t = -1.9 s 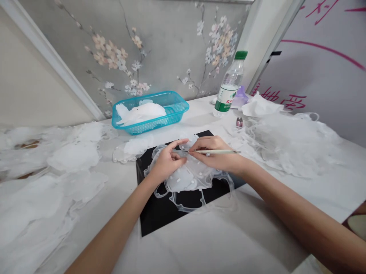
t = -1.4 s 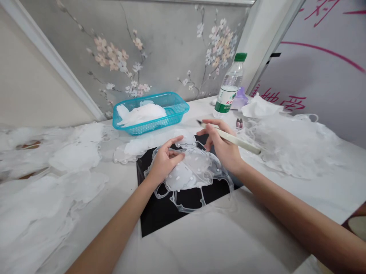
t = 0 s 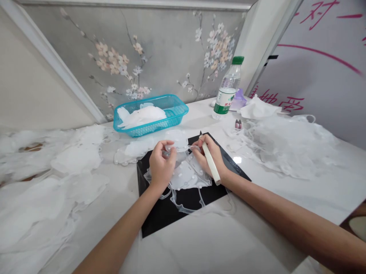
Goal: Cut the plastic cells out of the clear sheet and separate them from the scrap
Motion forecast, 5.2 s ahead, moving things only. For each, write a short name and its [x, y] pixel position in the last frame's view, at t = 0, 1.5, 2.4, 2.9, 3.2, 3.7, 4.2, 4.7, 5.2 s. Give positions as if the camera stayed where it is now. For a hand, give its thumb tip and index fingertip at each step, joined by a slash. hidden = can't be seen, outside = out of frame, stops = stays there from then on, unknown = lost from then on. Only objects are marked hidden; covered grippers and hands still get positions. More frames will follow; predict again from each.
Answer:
white craft knife: [210, 161] [206, 165] [202, 169] [202, 169] [204, 173] [214, 164] [222, 144] [217, 149] [226, 142]
clear molded plastic sheet: [186, 174] [186, 175] [186, 176] [186, 177] [185, 178] [187, 172] [193, 166] [197, 169] [196, 164]
left hand: [175, 148]/[173, 145] [181, 155]/[185, 151] [185, 154]/[183, 155] [181, 156]/[183, 157] [182, 156]/[182, 156] [166, 141]/[164, 142] [147, 147]/[147, 143] [194, 167]/[200, 169] [193, 156]/[188, 155]
right hand: [193, 148]/[200, 148] [194, 148]/[198, 150] [190, 154]/[193, 156] [190, 157]/[192, 159] [191, 160]/[192, 163] [195, 147]/[202, 151] [201, 141]/[209, 141] [197, 143]/[205, 140] [200, 135]/[209, 134]

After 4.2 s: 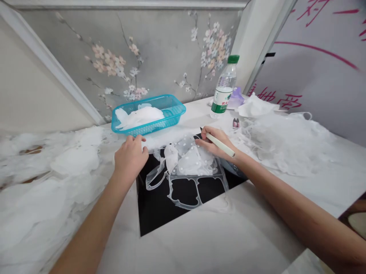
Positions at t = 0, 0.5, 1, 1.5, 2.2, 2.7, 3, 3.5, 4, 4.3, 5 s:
white craft knife: [218, 143] [214, 148] [222, 141] [211, 153] [201, 160] [201, 163] [222, 154] [224, 145] [199, 168] [199, 170] [215, 154]
left hand: [144, 147]/[145, 143] [191, 167]/[197, 168] [190, 156]/[186, 155] [182, 152]/[176, 141] [184, 154]/[183, 145] [185, 154]/[183, 146] [186, 153]/[179, 147] [184, 153]/[168, 142] [181, 149]/[181, 151] [183, 150]/[183, 152] [185, 151]/[183, 157]
right hand: [198, 141]/[206, 140] [194, 143]/[201, 139] [196, 135]/[205, 134] [195, 139]/[202, 140] [184, 155]/[182, 146] [185, 150]/[182, 147] [204, 131]/[192, 130] [193, 135]/[193, 135] [181, 153]/[183, 149] [182, 153]/[184, 150] [198, 136]/[197, 143]

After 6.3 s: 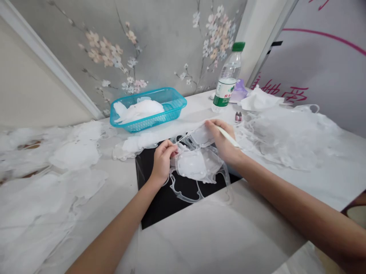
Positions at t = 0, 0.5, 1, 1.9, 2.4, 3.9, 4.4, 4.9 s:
white craft knife: [226, 135] [241, 127] [228, 142] [200, 167] [204, 159] [221, 158] [218, 157] [212, 160]
clear molded plastic sheet: [194, 165] [196, 160] [195, 161] [187, 167] [187, 168] stops
translucent plastic cell: [202, 135] [216, 126] [206, 131] [174, 144] [173, 145] [169, 147] stops
left hand: [177, 146]/[173, 154] [173, 151]/[164, 160] [170, 144]/[161, 143] [180, 143]/[178, 141] [179, 141]/[178, 141] [174, 149]/[172, 146] [176, 150]/[174, 147] [172, 150]/[171, 150]
right hand: [206, 121]/[205, 129] [225, 118]/[226, 120] [214, 118]/[209, 122] [187, 145]/[181, 140] [188, 146]/[187, 150] [189, 156]/[194, 164] [187, 153]/[195, 163] [183, 153]/[190, 162]

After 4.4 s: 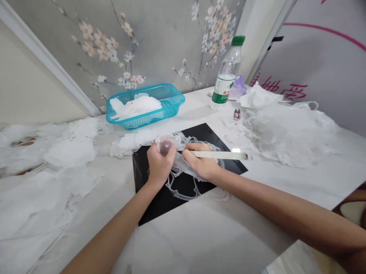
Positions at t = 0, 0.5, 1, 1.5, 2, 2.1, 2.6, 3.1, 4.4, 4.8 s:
left hand: [173, 147]/[171, 144] [169, 147]/[168, 147] [168, 147]/[166, 150] [168, 147]/[168, 147] [167, 147]/[168, 148] [167, 147]/[168, 147] [167, 147]/[167, 147] [168, 147]/[168, 147] [164, 146]/[162, 141] [168, 145]/[167, 143]
right hand: [184, 151]/[192, 160] [180, 150]/[187, 159] [183, 152]/[189, 162] [183, 151]/[190, 162] [184, 151]/[189, 161] [183, 151]/[189, 161] [184, 151]/[189, 161] [183, 151]/[190, 162] [187, 146]/[188, 157] [198, 128]/[189, 125]

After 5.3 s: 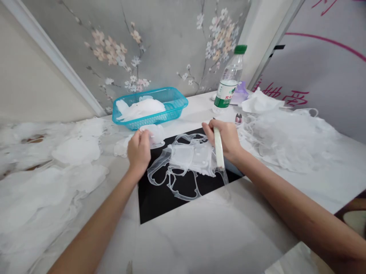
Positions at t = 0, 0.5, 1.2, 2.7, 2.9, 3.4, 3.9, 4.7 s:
white craft knife: [218, 146] [217, 171] [219, 150] [199, 157] [199, 158] [199, 163] [199, 166] [197, 164]
clear molded plastic sheet: [188, 161] [185, 162] [195, 154] [191, 166] stops
left hand: [146, 131]/[150, 140] [138, 134]/[129, 125] [178, 147]/[179, 140] [181, 143]/[182, 141] [181, 144]/[181, 142] [180, 142]/[178, 145] [188, 149]/[187, 148] [180, 147]/[179, 154]
right hand: [204, 124]/[210, 135] [184, 159]/[184, 146] [195, 129]/[196, 135] [189, 142]/[183, 140] [189, 140]/[184, 140] [190, 144]/[187, 144] [186, 145]/[185, 148] [190, 140]/[189, 142]

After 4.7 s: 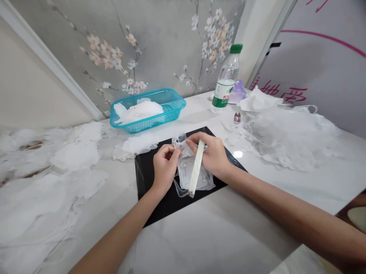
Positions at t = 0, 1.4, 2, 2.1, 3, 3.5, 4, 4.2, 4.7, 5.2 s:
white craft knife: [197, 166] [205, 161] [209, 157] [215, 150] [238, 124] [223, 126] [248, 127] [216, 140] [208, 161] [220, 140]
clear molded plastic sheet: [191, 168] [193, 169] [193, 170] [194, 170] [196, 167] [198, 171] [199, 171] [195, 170] [188, 168] [193, 154]
translucent plastic cell: hidden [189, 144] [191, 145] [198, 139] [212, 127] [201, 135] [216, 126] hidden hidden hidden
left hand: [179, 149]/[179, 156] [184, 147]/[183, 153] [181, 149]/[178, 159] [178, 150]/[175, 159] [176, 159]/[172, 157] [191, 151]/[194, 155] [189, 162]/[184, 169] [177, 147]/[179, 156] [162, 141]/[167, 145] [180, 146]/[180, 146]
right hand: [189, 141]/[188, 143] [189, 138]/[189, 142] [194, 134]/[195, 140] [203, 127]/[204, 134] [218, 121]/[222, 121] [194, 133]/[199, 131] [215, 118]/[221, 119] [203, 126]/[214, 129] [185, 153]/[184, 144] [193, 130]/[199, 135]

